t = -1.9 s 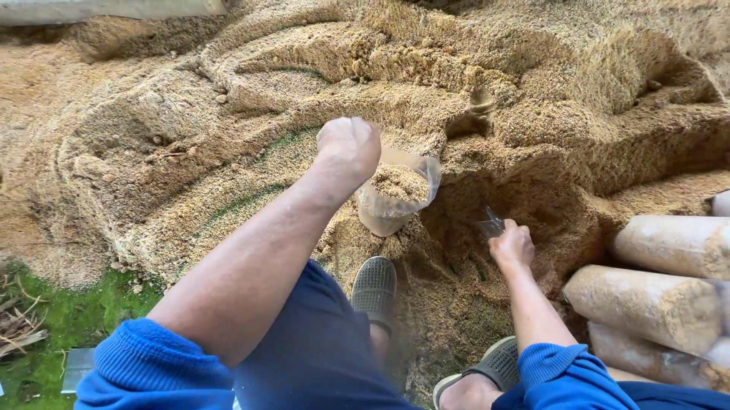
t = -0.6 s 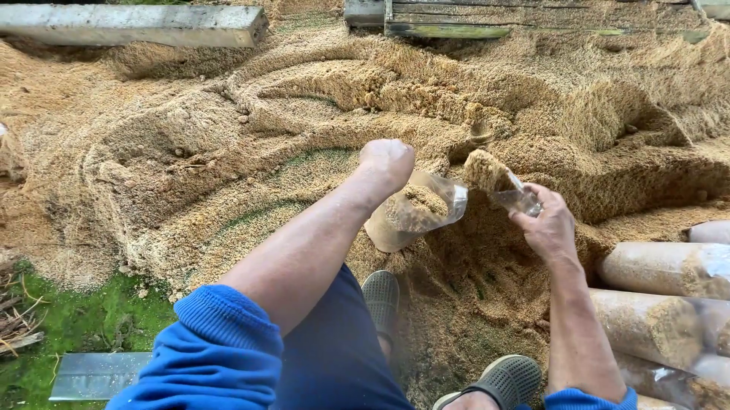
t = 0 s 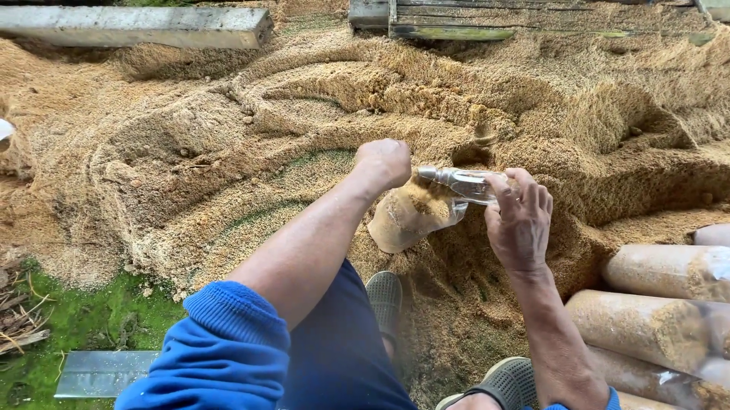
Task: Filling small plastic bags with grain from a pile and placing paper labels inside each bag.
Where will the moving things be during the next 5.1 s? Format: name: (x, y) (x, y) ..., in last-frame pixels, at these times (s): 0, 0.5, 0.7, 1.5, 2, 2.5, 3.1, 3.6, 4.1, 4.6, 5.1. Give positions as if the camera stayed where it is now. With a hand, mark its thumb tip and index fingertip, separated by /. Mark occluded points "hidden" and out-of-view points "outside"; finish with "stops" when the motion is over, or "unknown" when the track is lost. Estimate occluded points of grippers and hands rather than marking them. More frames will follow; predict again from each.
clear plastic bag of grain: (413, 213) (413, 211) (414, 212) (418, 212) (418, 215) (413, 214) (410, 213) (412, 215) (452, 217) (509, 278) (505, 270)
clear plastic bottle scoop: (465, 184) (497, 188) (492, 245) (460, 245) (495, 223) (494, 186) (496, 194) (525, 269) hidden hidden hidden
left hand: (402, 166)/(395, 171) (400, 166)/(392, 168) (399, 167)/(389, 169) (393, 170)/(384, 175) (402, 173)/(399, 175) (402, 169)/(400, 173) (399, 165)/(397, 170) (400, 166)/(396, 171) (418, 191)/(416, 197) (476, 251)/(470, 254) (488, 239)/(483, 242)
right hand: (502, 201)/(492, 175) (525, 207)/(531, 187) (508, 273)/(511, 257) (467, 256)/(474, 245) (499, 256)/(509, 234) (511, 212)/(520, 183) (527, 213)/(535, 200) (459, 199)/(456, 213) (498, 219)/(500, 231) (549, 286)/(548, 295) (503, 286)/(505, 284)

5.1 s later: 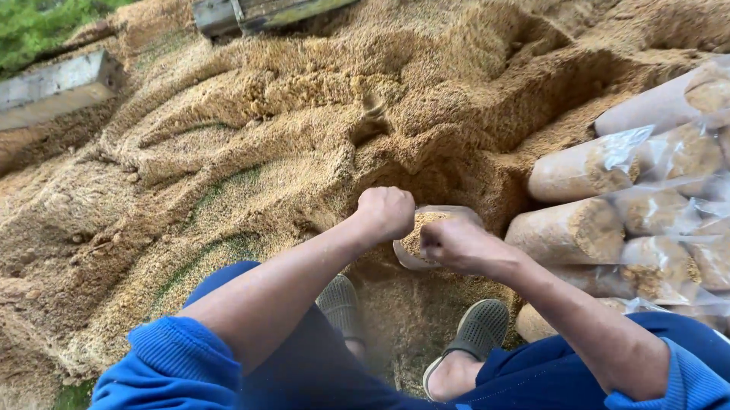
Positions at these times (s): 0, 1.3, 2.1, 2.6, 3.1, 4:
clear plastic bag of grain: (427, 233) (437, 232) (436, 238) (433, 243) stops
clear plastic bottle scoop: hidden hidden hidden (449, 209) (451, 197) (438, 172)
left hand: (401, 210)/(399, 214) (405, 223)/(398, 223) (400, 225)/(394, 229) (394, 228)/(387, 233) (399, 241)/(390, 242) (409, 231)/(395, 224)
right hand: (422, 254)/(425, 250) (422, 249)/(421, 249) (466, 196)/(466, 180) (455, 224)/(464, 224) (462, 209)/(464, 202) (446, 201)/(452, 178)

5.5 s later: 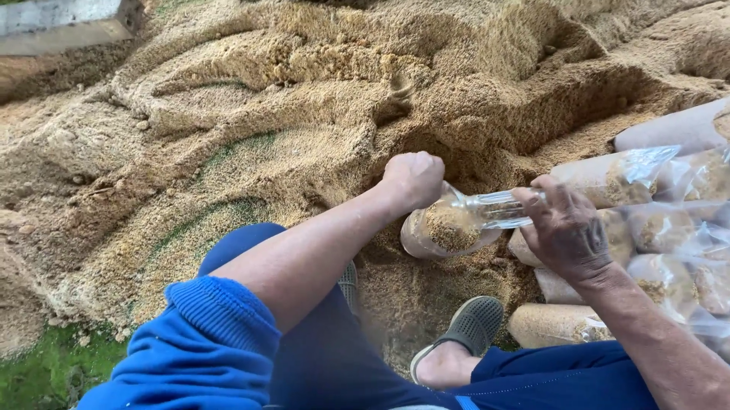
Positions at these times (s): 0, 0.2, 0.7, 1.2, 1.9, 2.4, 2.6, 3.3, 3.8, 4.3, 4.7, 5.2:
clear plastic bag of grain: (447, 225) (447, 226) (467, 226) (455, 228) (449, 229) (449, 228) (448, 227) (443, 230) (446, 227) (448, 218) (441, 226) (440, 228)
clear plastic bottle scoop: (493, 210) (490, 210) (502, 184) (497, 205) (437, 195) (455, 174) (487, 160) (480, 214) (506, 174) (490, 218) hidden hidden
left hand: (453, 189)/(427, 190) (457, 193)/(428, 190) (473, 244)/(435, 188) (429, 205)/(421, 200) (419, 215)/(414, 223) (414, 207)/(413, 215) (417, 208)/(415, 212) (414, 202)/(418, 207) (411, 204)/(414, 213) (425, 208)/(422, 211) (428, 198)/(424, 204) (426, 200)/(423, 204)
right hand: (525, 216)/(519, 188) (520, 214)/(512, 190) (515, 221)/(530, 193) (503, 228)/(518, 220) (431, 213)/(437, 205) (470, 205)/(471, 182) (501, 198)/(502, 168) (517, 218)/(511, 192) (528, 196)/(546, 157) (430, 239)/(427, 252) (477, 231)/(470, 237) (482, 229)/(471, 231)

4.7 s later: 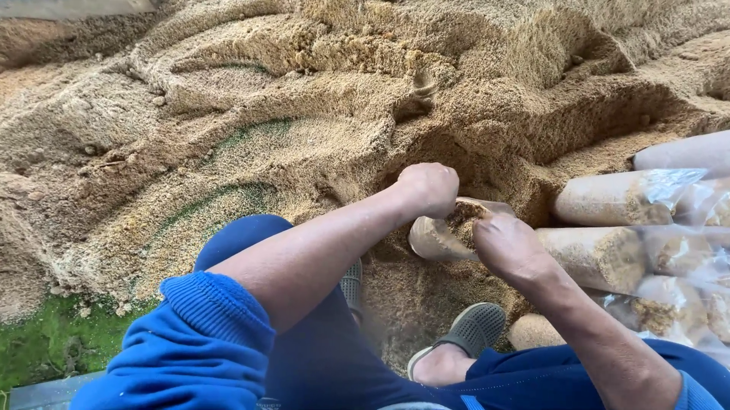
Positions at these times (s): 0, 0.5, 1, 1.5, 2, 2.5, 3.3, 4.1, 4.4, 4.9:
clear plastic bag of grain: (454, 229) (453, 231) (453, 230) (456, 234) (459, 229) (456, 231) (462, 232) (463, 235) (459, 242) (485, 243)
left hand: (444, 199)/(439, 205) (442, 201)/(438, 205) (448, 202)/(444, 204) (450, 202)/(444, 202) (436, 208)/(431, 214) (430, 217)/(423, 230) (438, 224)/(420, 233) (438, 214)/(422, 216) (428, 230)/(412, 229) (453, 232)/(432, 235)
right hand: (490, 237)/(482, 242) (496, 236)/(483, 236) (489, 236)/(470, 245) (489, 236)/(476, 239) (501, 218)/(515, 207) (505, 222)/(509, 229) (454, 242)/(455, 246) (505, 237)/(504, 242) (498, 231)/(497, 235) (531, 229)/(530, 236)

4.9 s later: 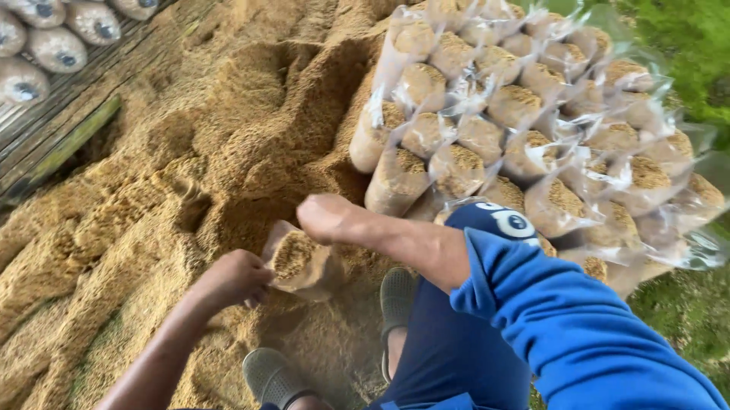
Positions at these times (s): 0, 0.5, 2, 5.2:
clear plastic bag of grain: (299, 261) (369, 151) (677, 309) hidden
left hand: (275, 275)/(267, 291) (319, 169)/(313, 191) (690, 290)/(695, 308) outside
right hand: (307, 226)/(316, 228) (419, 118)/(425, 133) outside unknown

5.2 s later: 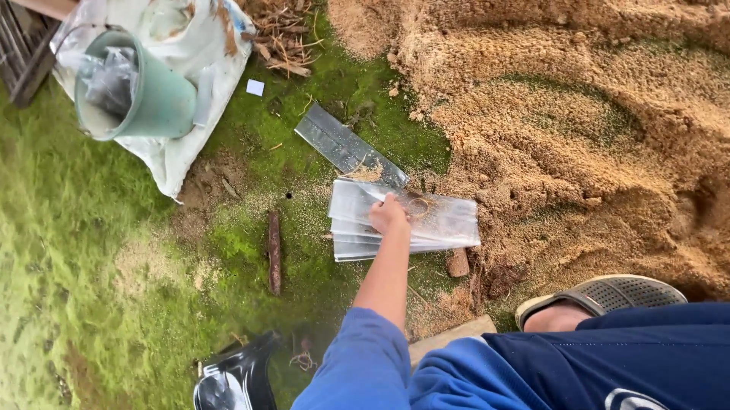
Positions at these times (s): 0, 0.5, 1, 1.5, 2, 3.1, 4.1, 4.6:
flat empty clear plastic bag: (348, 146) (517, 205) outside outside hidden outside outside outside
left hand: (393, 199)/(396, 203) (576, 217)/(572, 224) outside outside outside outside outside outside

